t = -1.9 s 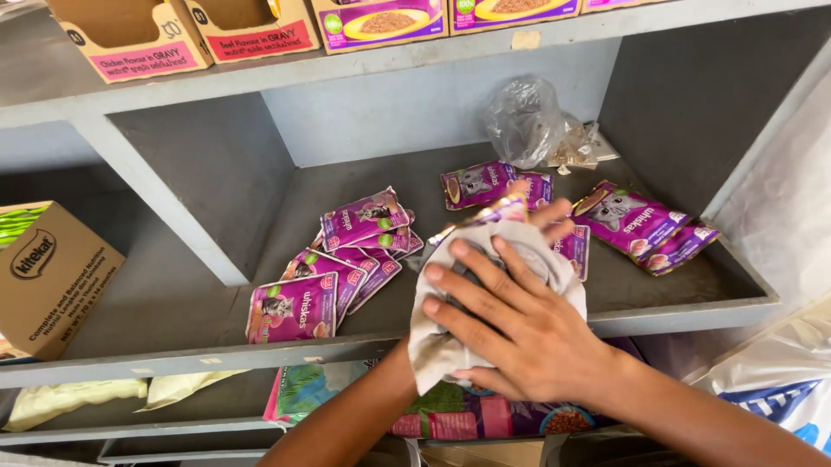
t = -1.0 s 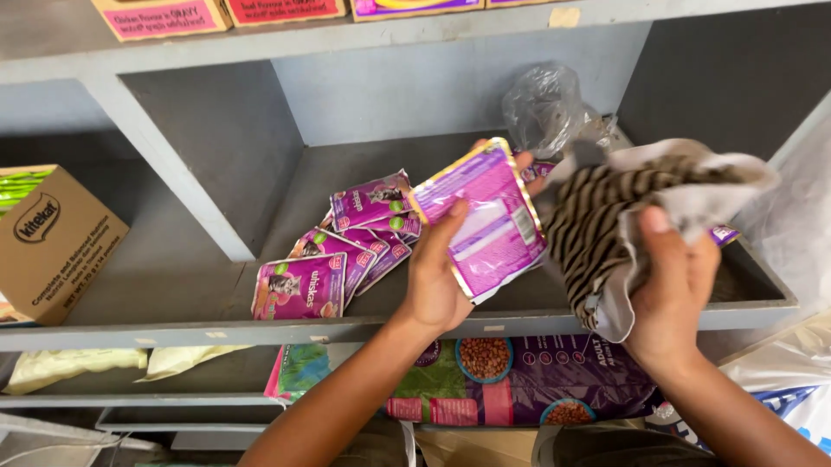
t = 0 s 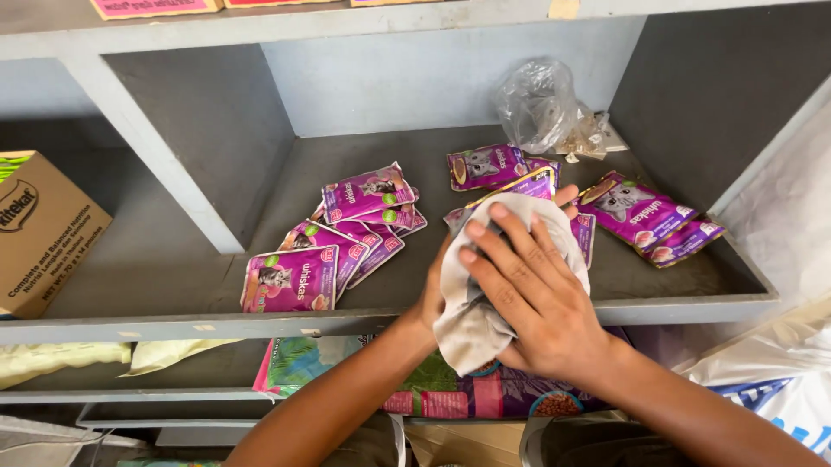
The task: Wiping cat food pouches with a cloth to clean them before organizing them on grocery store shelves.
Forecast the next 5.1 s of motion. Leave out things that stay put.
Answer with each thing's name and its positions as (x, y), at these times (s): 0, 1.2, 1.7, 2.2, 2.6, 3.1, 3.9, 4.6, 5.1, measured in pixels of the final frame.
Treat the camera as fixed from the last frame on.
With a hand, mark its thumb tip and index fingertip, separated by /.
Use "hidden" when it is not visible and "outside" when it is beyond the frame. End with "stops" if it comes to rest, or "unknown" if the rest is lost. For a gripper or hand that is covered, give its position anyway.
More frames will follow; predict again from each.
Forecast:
grey and white cloth: (500, 279) (505, 267) (524, 236) (510, 246) (502, 263) (498, 248) (501, 269) (500, 277) (520, 328)
gold-edged purple Whiskas pouch: (506, 205) (513, 194) (480, 232) (468, 229) (464, 214) (468, 214) (420, 207) (419, 210) (480, 225)
left hand: (467, 243)/(499, 208) (451, 245)/(489, 207) (422, 217)/(502, 206) (436, 223)/(507, 212) (416, 216)/(481, 191) (449, 229)/(486, 219) (340, 183)/(428, 134) (343, 194)/(438, 148) (404, 219)/(523, 201)
right hand: (469, 309)/(473, 243) (467, 317)/(472, 235) (501, 290)/(498, 215) (479, 306)/(478, 228) (471, 315)/(469, 244) (477, 299)/(480, 219) (496, 297)/(485, 256) (488, 304)/(475, 257) (507, 339)/(498, 302)

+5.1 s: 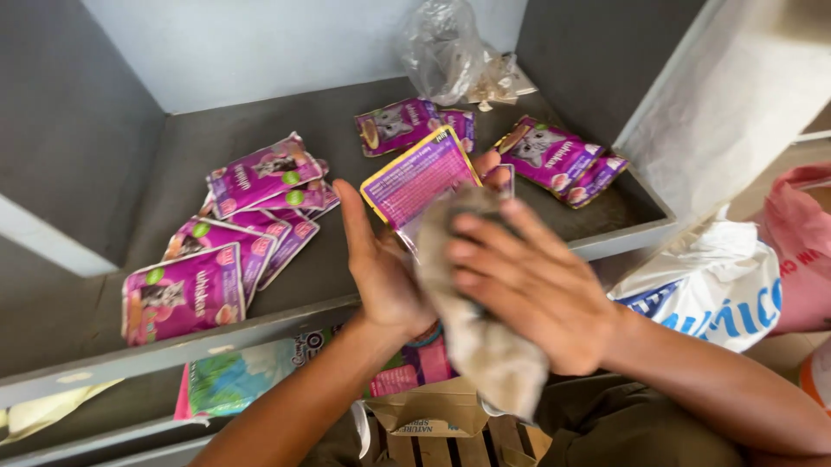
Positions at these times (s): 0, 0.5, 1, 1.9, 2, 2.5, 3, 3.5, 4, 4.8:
grey and white cloth: (478, 301) (780, 295) outside (473, 212) (466, 181) (477, 217) (460, 226) (486, 214) (486, 219) (517, 245)
gold-edged purple Whiskas pouch: (426, 192) (784, 221) (667, 189) (445, 127) (437, 281) (432, 219) (427, 156) (440, 160) (436, 179) (434, 195)
left hand: (339, 194)/(470, 161) (654, 226)/(708, 213) outside (359, 146)/(461, 142) (367, 162)/(440, 142) (344, 177)/(448, 133) (336, 185)/(440, 174) (365, 186)/(441, 179) (376, 190)/(448, 195) (350, 211)/(425, 102)
right hand: (466, 313)/(453, 276) (697, 380)/(692, 289) outside (425, 314)/(409, 225) (430, 288)/(421, 188) (407, 311)/(405, 214) (411, 315)/(399, 226) (437, 283)/(432, 221) (438, 290)/(423, 238) (508, 240)/(517, 162)

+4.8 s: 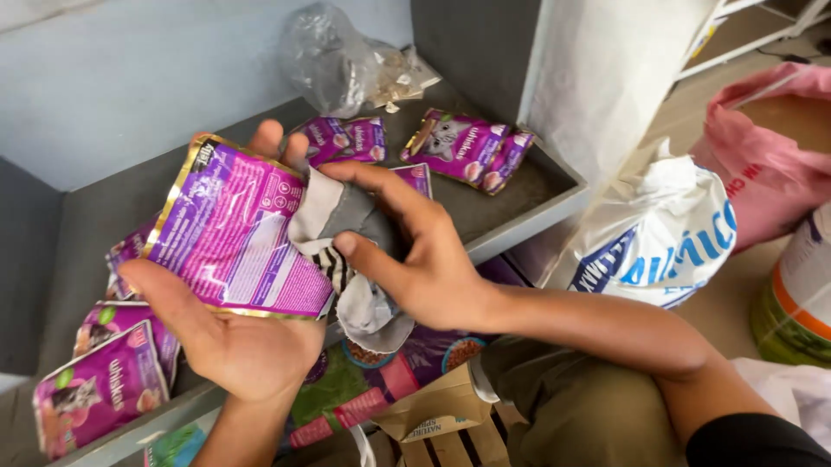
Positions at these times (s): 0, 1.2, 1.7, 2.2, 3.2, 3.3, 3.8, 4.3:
grey and white cloth: (353, 253) (302, 281) (333, 283) (388, 277) (383, 296) (391, 291) (394, 346) (503, 301)
gold-edged purple Whiskas pouch: (240, 233) (256, 299) (242, 284) (305, 247) (304, 259) (311, 265) outside outside
left hand: (129, 278)/(210, 148) (201, 257)/(288, 175) (233, 329)/(238, 143) (278, 282)/(230, 170) (282, 279)/(258, 215) (279, 270)/(262, 222) unknown
right hand: (345, 250)/(330, 179) (285, 356)/(238, 262) (329, 268)/(315, 167) (355, 271)/(339, 226) (351, 284)/(348, 238) (359, 284)/(350, 235) (388, 370)/(371, 293) (402, 354)/(375, 287)

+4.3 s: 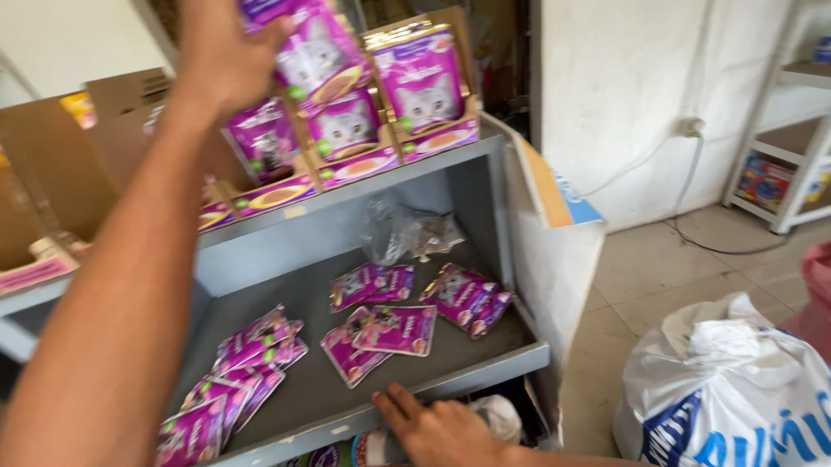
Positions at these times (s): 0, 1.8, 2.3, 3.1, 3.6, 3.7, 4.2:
grey and white cloth: (487, 422) (465, 425) outside (436, 435) (438, 351) (439, 367) (448, 308)
white-edged purple Whiskas kitten pouch: (253, 341) (253, 341) (253, 341) (290, 312) (321, 291) (350, 298) (343, 314)
left hand: (288, 21)/(275, 4) (325, 232)/(330, 208) (352, 295)/(355, 287) (299, 319)/(253, 353) (313, 277)/(300, 267) (331, 283)/(322, 265) (309, 300)/(337, 237)
right hand: (389, 448)/(382, 387) outside/(362, 416) outside (413, 425)/(398, 387) (422, 317)/(419, 282) (409, 319)/(409, 278) (448, 279)/(461, 258)

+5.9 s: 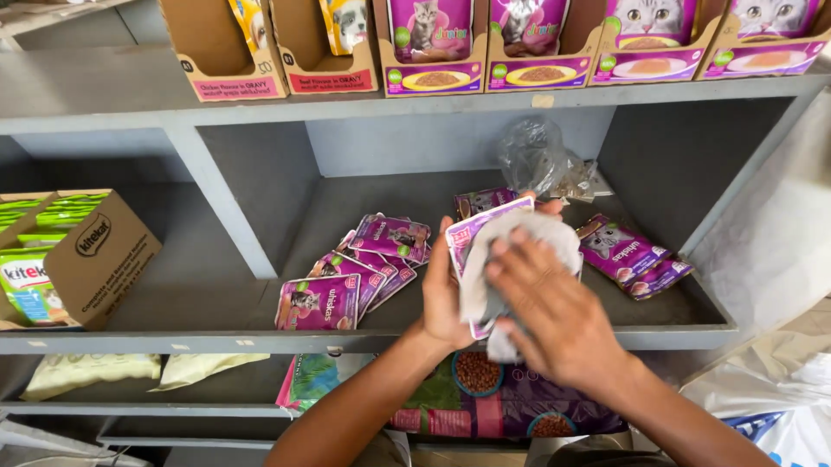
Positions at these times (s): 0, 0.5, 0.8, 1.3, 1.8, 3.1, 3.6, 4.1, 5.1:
grey and white cloth: (513, 272) (502, 298) (509, 303) (515, 304) (685, 383) outside (609, 438) (388, 356) (29, 302)
white-edged purple Whiskas kitten pouch: (487, 246) (496, 252) (483, 253) hidden hidden outside (591, 364) (375, 312) (58, 241)
left hand: (444, 231)/(526, 220) (458, 248)/(523, 248) (460, 251)/(523, 247) (465, 240)/(537, 227) (621, 370)/(653, 348) outside (540, 385)/(576, 369) (391, 392)/(362, 340) (74, 327)/(158, 258)
right hand: (492, 324)/(491, 271) (480, 347)/(474, 287) (484, 377)/(477, 285) (485, 350)/(481, 291) (640, 435)/(649, 364) outside outside/(597, 416) (358, 429)/(370, 354) outside/(5, 321)

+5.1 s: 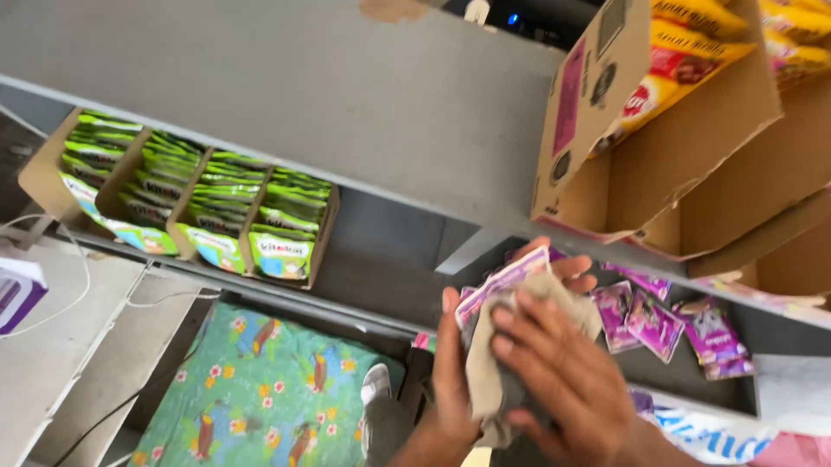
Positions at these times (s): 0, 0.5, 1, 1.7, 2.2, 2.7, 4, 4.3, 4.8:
grey and white cloth: (522, 348) (473, 357) (497, 359) (466, 334) (454, 315) (553, 424) outside (590, 434) (578, 422)
white-edged purple Whiskas kitten pouch: (504, 285) (445, 286) (457, 284) (441, 282) (432, 311) (562, 363) (588, 457) (586, 417) (582, 360)
left hand: (446, 310)/(510, 285) (436, 308)/(483, 261) (433, 308)/(469, 297) (404, 288)/(460, 232) (412, 299)/(467, 278) (532, 390)/(533, 354) (586, 421)/(625, 433) (556, 387)/(567, 350) (558, 361)/(592, 345)
right hand: (497, 417)/(494, 346) (475, 436)/(465, 355) unknown

